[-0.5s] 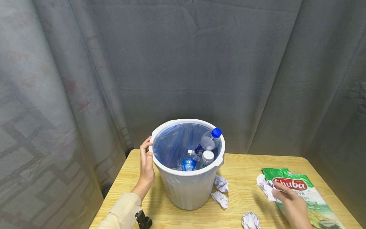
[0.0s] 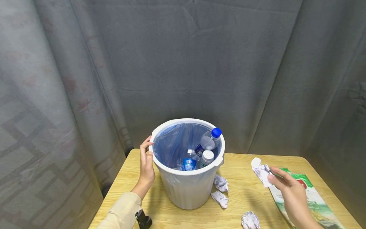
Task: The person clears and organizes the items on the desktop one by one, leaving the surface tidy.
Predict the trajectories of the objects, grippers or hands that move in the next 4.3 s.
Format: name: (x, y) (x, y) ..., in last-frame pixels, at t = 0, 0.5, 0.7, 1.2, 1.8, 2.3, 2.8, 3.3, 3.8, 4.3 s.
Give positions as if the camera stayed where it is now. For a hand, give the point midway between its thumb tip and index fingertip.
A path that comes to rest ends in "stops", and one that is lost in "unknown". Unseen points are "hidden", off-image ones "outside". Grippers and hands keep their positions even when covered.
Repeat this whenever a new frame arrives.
crumpled white paper: (262, 172) (251, 157) (244, 153) (221, 144) (205, 143) (201, 148) hidden hidden hidden hidden
right hand: (272, 173) (263, 159) (256, 154) (232, 146) (214, 141) (210, 142) (215, 144) (230, 149) (249, 159) (261, 171)

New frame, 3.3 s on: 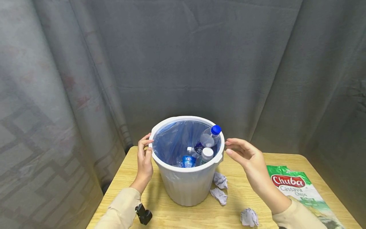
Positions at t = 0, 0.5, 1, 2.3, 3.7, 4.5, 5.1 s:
crumpled white paper: (249, 217) (249, 217) (249, 217) (249, 217) (249, 216) (248, 210) (248, 192)
right hand: (230, 147) (248, 157) (260, 169) (257, 204) (250, 217) (249, 208) (251, 192)

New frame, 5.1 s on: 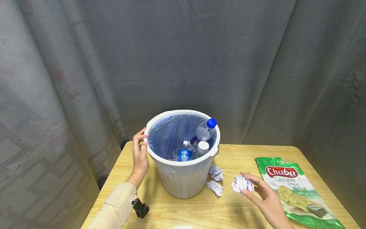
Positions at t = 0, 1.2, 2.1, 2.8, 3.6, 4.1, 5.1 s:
crumpled white paper: (242, 184) (217, 152) (197, 142) hidden hidden hidden hidden
right hand: (245, 184) (222, 153) (200, 141) (218, 140) (230, 159) (223, 164) (219, 173)

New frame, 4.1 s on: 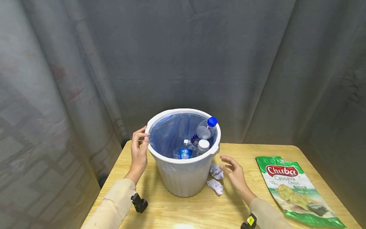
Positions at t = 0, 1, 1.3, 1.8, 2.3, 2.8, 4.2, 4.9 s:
crumpled white paper: (217, 172) (218, 171) (217, 171) (218, 174) (225, 167) (232, 162) (243, 149) (219, 141)
right hand: (223, 163) (220, 172) (220, 173) (222, 174) (230, 169) (238, 163) (250, 150) (226, 140)

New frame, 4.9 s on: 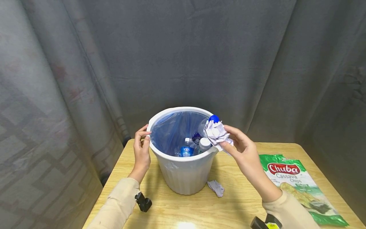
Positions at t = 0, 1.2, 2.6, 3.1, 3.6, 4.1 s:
right hand: (226, 137) (210, 131) (231, 175) (222, 184) (218, 187) (221, 189)

